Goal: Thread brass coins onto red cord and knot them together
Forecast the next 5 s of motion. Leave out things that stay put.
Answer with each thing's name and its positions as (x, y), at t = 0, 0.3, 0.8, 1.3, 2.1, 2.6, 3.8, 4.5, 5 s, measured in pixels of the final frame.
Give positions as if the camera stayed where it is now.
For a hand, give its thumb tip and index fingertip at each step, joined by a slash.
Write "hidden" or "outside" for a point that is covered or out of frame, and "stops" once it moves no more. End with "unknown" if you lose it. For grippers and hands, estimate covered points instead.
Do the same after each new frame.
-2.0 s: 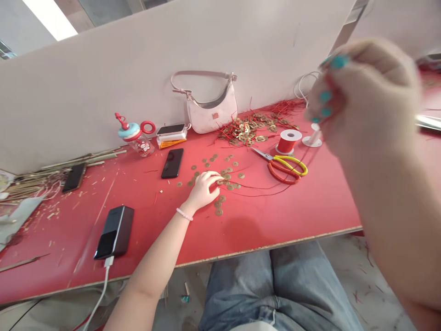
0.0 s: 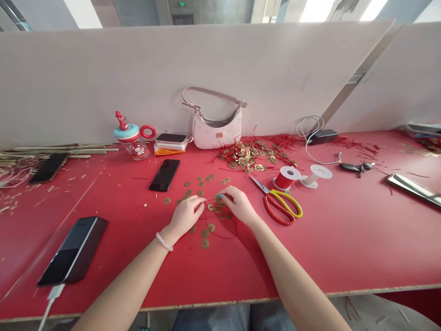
right hand: (222, 196)/(218, 199) (219, 198)/(217, 200) (217, 197)/(214, 198) (215, 200)/(212, 201) (218, 203)/(215, 198) (214, 206)/(212, 203) (211, 203)/(209, 206) (213, 203)/(206, 199) (207, 205)/(206, 199)

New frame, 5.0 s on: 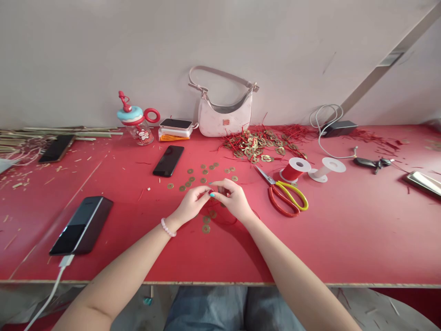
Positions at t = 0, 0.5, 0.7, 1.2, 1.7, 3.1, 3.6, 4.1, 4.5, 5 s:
red cord: (227, 224) (227, 224) (227, 224) (228, 224) (249, 153) (271, 87) (366, 85) (302, 166) (245, 220) (238, 228)
brass coin: (213, 195) (213, 196) (212, 196) (214, 196) hidden (232, 217) (225, 206) (231, 209) stops
left hand: (212, 191)/(215, 193) (211, 189)/(212, 197) (211, 189)/(213, 197) (214, 192)/(214, 196) (217, 200)/(218, 202) (231, 222)/(237, 215) (222, 206)/(227, 204) (224, 213)/(227, 213) (212, 192)/(220, 191) (215, 193)/(217, 192)
right hand: (211, 192)/(210, 186) (213, 190)/(212, 192) (213, 193)/(209, 191) (217, 187)/(217, 189) (312, 103)/(308, 99) unknown

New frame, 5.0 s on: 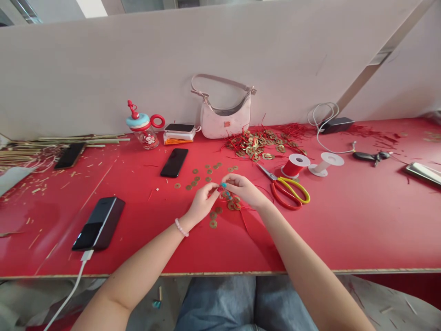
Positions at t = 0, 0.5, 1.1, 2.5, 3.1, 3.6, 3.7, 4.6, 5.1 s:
brass coin: hidden hidden hidden (226, 187) (224, 190) (226, 190) (227, 190) (223, 196) (222, 196)
left hand: (220, 189)/(222, 189) (223, 194)/(225, 199) (218, 191)/(219, 195) (219, 191)/(222, 192) (219, 194)/(222, 196) stops
right hand: (223, 184)/(223, 185) (234, 179)/(234, 180) (228, 196)/(223, 192) (231, 184)/(227, 187) (227, 186)/(224, 190) (230, 185)/(225, 179) (231, 186)/(228, 177) (224, 192)/(229, 187) (222, 190)/(221, 190)

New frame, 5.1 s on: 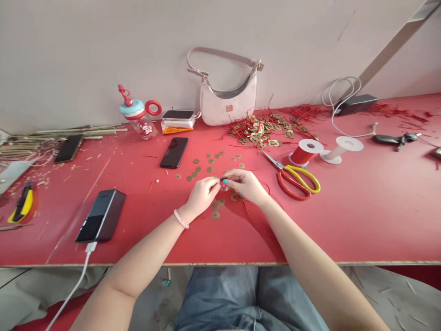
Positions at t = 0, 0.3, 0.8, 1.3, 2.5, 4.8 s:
red cord: (249, 217) (249, 217) (249, 216) (249, 216) (249, 216) (335, 43)
brass coin: (225, 187) (225, 186) (226, 186) (226, 185) hidden (237, 196)
left hand: (220, 183)/(222, 190) (220, 183)/(224, 182) (218, 181)/(223, 178) (218, 181)/(220, 180) (219, 181)/(222, 180) (237, 203)/(243, 204)

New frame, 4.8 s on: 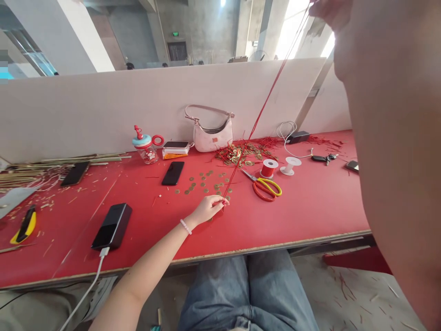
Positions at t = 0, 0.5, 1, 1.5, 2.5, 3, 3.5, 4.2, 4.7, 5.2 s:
red cord: (260, 114) (264, 145) (249, 177) (244, 187) (242, 204) stops
brass coin: (225, 202) (229, 217) stops
brass coin: hidden hidden hidden (216, 185) (226, 182) stops
left hand: (225, 203)/(229, 205) (222, 209)/(226, 211) (217, 189)/(220, 184) (215, 186)/(216, 184) (227, 185)/(228, 183) (227, 185)/(227, 183) (224, 184)/(226, 181) stops

